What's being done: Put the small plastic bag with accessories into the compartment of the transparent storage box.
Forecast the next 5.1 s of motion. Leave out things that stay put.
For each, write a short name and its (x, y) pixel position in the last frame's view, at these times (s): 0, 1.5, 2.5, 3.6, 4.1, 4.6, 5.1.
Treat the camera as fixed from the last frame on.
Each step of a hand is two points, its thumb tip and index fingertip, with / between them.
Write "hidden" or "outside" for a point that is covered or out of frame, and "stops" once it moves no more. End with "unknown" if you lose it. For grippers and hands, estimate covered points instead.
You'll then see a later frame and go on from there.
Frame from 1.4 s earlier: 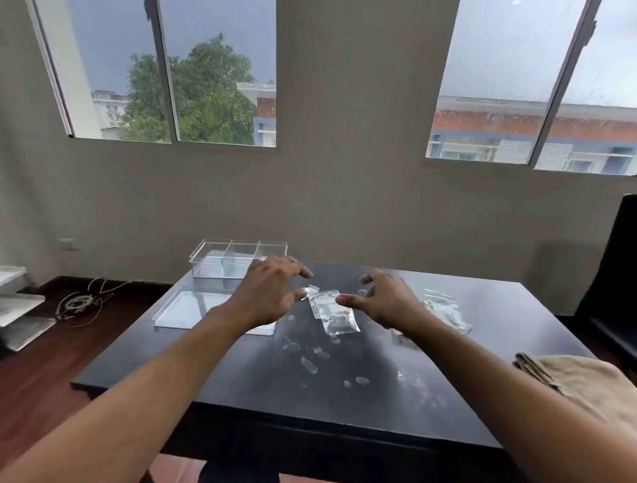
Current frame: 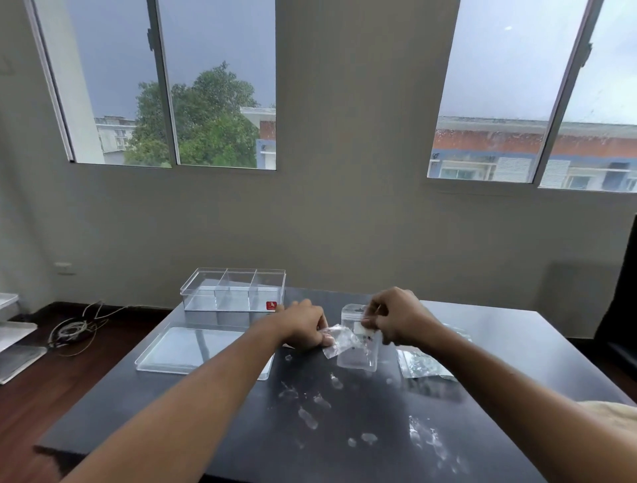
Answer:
small clear bag with reddish accessories: (338, 341) (240, 265) hidden hidden (234, 301) stops
long clear zip pouch with accessories: (359, 341) (269, 272) (261, 280) (264, 292) stops
tiny clear bag with silvery accessories: (297, 336) (297, 336) (297, 336) (297, 336) (297, 336) (305, 334) (302, 317)
clear zip bag with dark metal accessories: (422, 364) (422, 364) (422, 364) (422, 364) (422, 364) (418, 366) (393, 325)
left hand: (335, 340)/(325, 329) (235, 258)/(228, 267) (245, 271)/(253, 271) (252, 280)/(244, 278) (301, 338)/(309, 325) (307, 340)/(309, 324) (308, 327)/(297, 315)
right hand: (366, 323)/(371, 327) (278, 266)/(286, 272) (265, 270)/(270, 279) (275, 267)/(280, 295) (327, 284)/(327, 288) (416, 379)/(399, 344) (378, 322)/(377, 313)

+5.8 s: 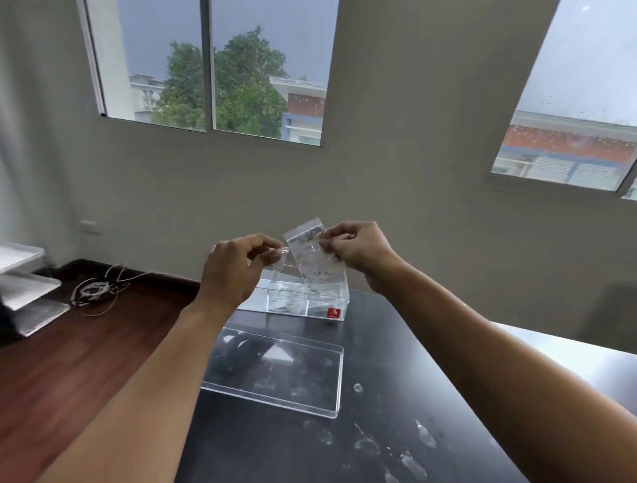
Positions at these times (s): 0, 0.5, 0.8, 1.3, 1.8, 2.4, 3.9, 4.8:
tiny clear bag with silvery accessories: (276, 260) (260, 271) hidden hidden hidden hidden (264, 301) (264, 301)
clear zip bag with dark metal accessories: (314, 254) (288, 277) (287, 277) (291, 283) (290, 287) (292, 298) stops
small clear zip bag with pale accessories: hidden hidden hidden hidden hidden hidden (589, 432) (473, 295)
clear zip pouch with white beads: (591, 418) (591, 418) (591, 418) (591, 418) (591, 418) (591, 418) (625, 435) (561, 296)
left hand: (282, 254)/(281, 246) (259, 256)/(262, 259) (261, 263)/(261, 267) (260, 263)/(258, 251) (265, 265)/(263, 270) (272, 264)/(272, 271) (597, 449)/(575, 392) (463, 294)/(453, 272)
right hand: (322, 247)/(321, 244) (295, 268)/(300, 273) (292, 268)/(302, 271) (303, 263)/(296, 262) (297, 273)/(297, 275) (305, 276)/(302, 279) (572, 397)/(567, 349) (536, 283)/(545, 283)

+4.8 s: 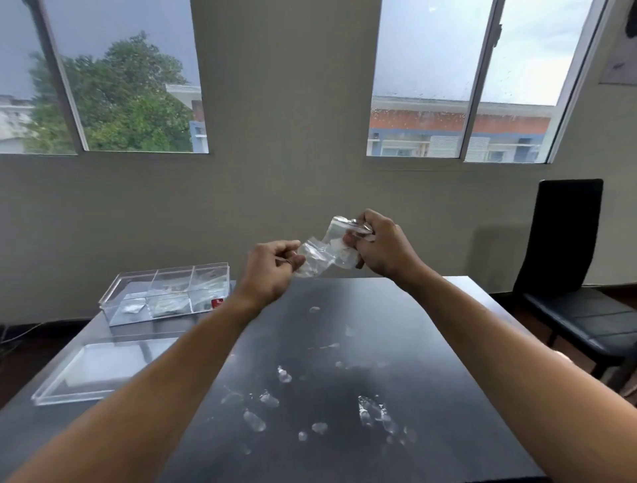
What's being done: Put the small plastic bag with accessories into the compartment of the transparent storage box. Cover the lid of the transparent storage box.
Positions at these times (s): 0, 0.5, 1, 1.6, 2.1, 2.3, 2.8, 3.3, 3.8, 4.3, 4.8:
small clear zip bag with pale accessories: (314, 258) (176, 236) (130, 269) (133, 292) hidden hidden hidden hidden hidden hidden hidden
clear zip pouch with white beads: (344, 242) (227, 244) (182, 255) (171, 286) (170, 272) (180, 258) (173, 293) (180, 293) (169, 305) (173, 301) (177, 297)
left hand: (304, 259)/(298, 244) (172, 243)/(161, 223) (129, 275)/(105, 248) (116, 278)/(121, 271) (118, 282)/(123, 279) (124, 284)/(120, 307) (127, 287)/(134, 308) (130, 286)/(138, 303) (128, 288)/(135, 309) (131, 287)/(136, 307) (120, 319)/(122, 304)
right hand: (351, 238)/(356, 237) (233, 242)/(236, 239) (189, 255)/(193, 249) (171, 267)/(169, 261) (180, 248)/(179, 244) (191, 238)/(189, 236) (175, 276)/(175, 275) (184, 262)/(180, 269) (165, 275)/(179, 287) (174, 285)/(183, 306) (158, 315)/(166, 303)

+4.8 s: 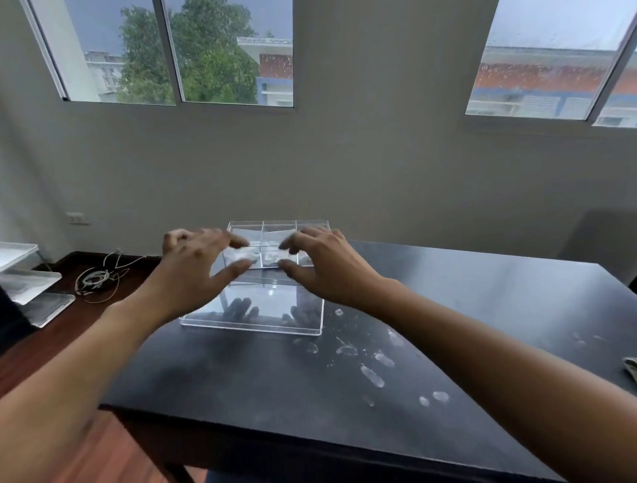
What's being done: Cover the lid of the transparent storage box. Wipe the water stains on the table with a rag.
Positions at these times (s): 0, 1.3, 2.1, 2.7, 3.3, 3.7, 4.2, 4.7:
transparent storage box lid: (257, 307) (258, 252) (270, 220) (273, 231) stops
left hand: (247, 260)/(244, 247) (212, 256)/(209, 248) (233, 211)/(220, 195) (233, 226)/(228, 215) (236, 230)/(239, 218) (238, 233)/(239, 222) (277, 240)/(282, 236) (545, 279)/(533, 266)
right hand: (280, 261)/(283, 251) (305, 249)/(314, 249) (298, 246)/(296, 195) (298, 251)/(305, 220) (295, 253)/(293, 215) (289, 255)/(284, 222) (315, 243)/(314, 221) (557, 283)/(535, 265)

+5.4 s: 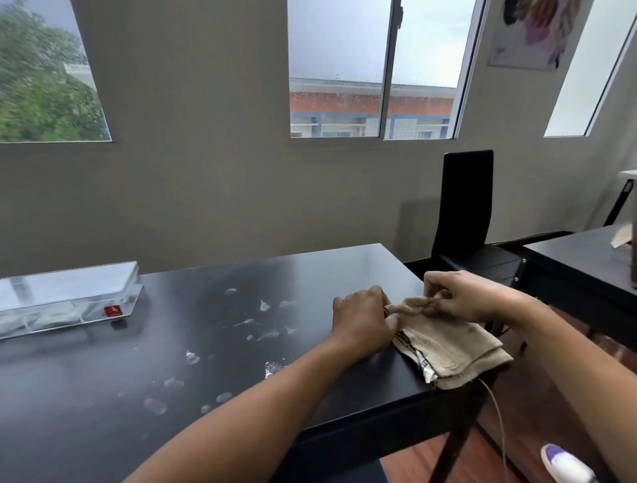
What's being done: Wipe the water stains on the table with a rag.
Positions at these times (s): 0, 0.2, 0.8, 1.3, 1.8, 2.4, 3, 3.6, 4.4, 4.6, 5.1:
beige folded rag: (448, 343) (422, 327) (303, 351) (261, 308) (227, 319) (209, 316) (157, 346) (66, 399) (191, 367) (206, 387) (211, 369)
left hand: (398, 312)/(384, 304) (380, 291)/(372, 287) (270, 301)/(263, 305) (143, 334)/(159, 323) (131, 333)/(148, 315) (109, 335)/(138, 315) (68, 359)/(92, 334) (40, 377)/(64, 347) (150, 347)/(175, 316) (169, 334)/(193, 311) (172, 331)/(192, 312)
right hand: (427, 313)/(433, 303) (407, 285)/(417, 282) (300, 307)/(302, 286) (264, 305)/(259, 292) (246, 319)/(234, 297) (221, 318)/(221, 293) (166, 349)/(164, 315) (53, 421)/(57, 360) (202, 387)/(181, 343) (211, 420)/(188, 361) (214, 392)/(202, 340)

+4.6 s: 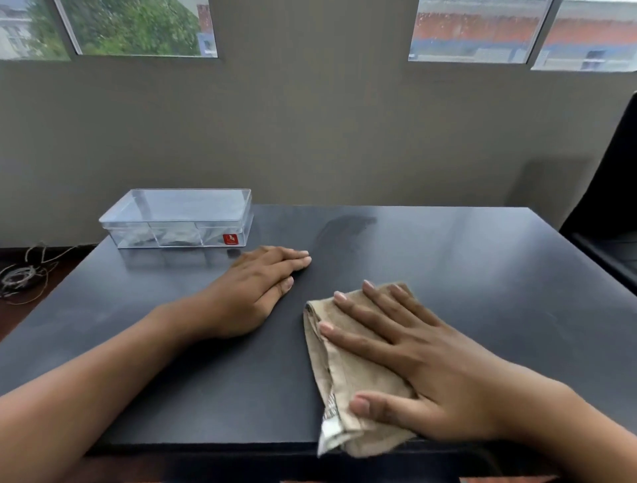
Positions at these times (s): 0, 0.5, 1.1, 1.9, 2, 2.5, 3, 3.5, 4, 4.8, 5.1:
beige folded rag: (366, 368) (371, 347) (370, 287) (349, 297) (352, 303) (356, 255) (353, 264) (343, 260) (343, 241) (335, 271) (373, 242)
left hand: (291, 278)/(312, 256) (293, 274)/(310, 256) (283, 275)/(300, 263) (274, 273)/(289, 262) (274, 273)/(289, 263) (272, 272)/(289, 264) (276, 272)/(290, 261) (276, 270)/(291, 261) (275, 270)/(291, 260) (278, 272)/(294, 259) (285, 272)/(297, 263)
right hand: (355, 398)/(326, 320) (355, 363)/(337, 297) (353, 300)/(343, 249) (333, 309)/(325, 254) (337, 319)/(327, 261) (343, 260)/(340, 225) (343, 269)/(334, 230) (332, 264)/(324, 229) (329, 247)/(323, 216) (324, 280)/(312, 237) (364, 242)/(360, 211)

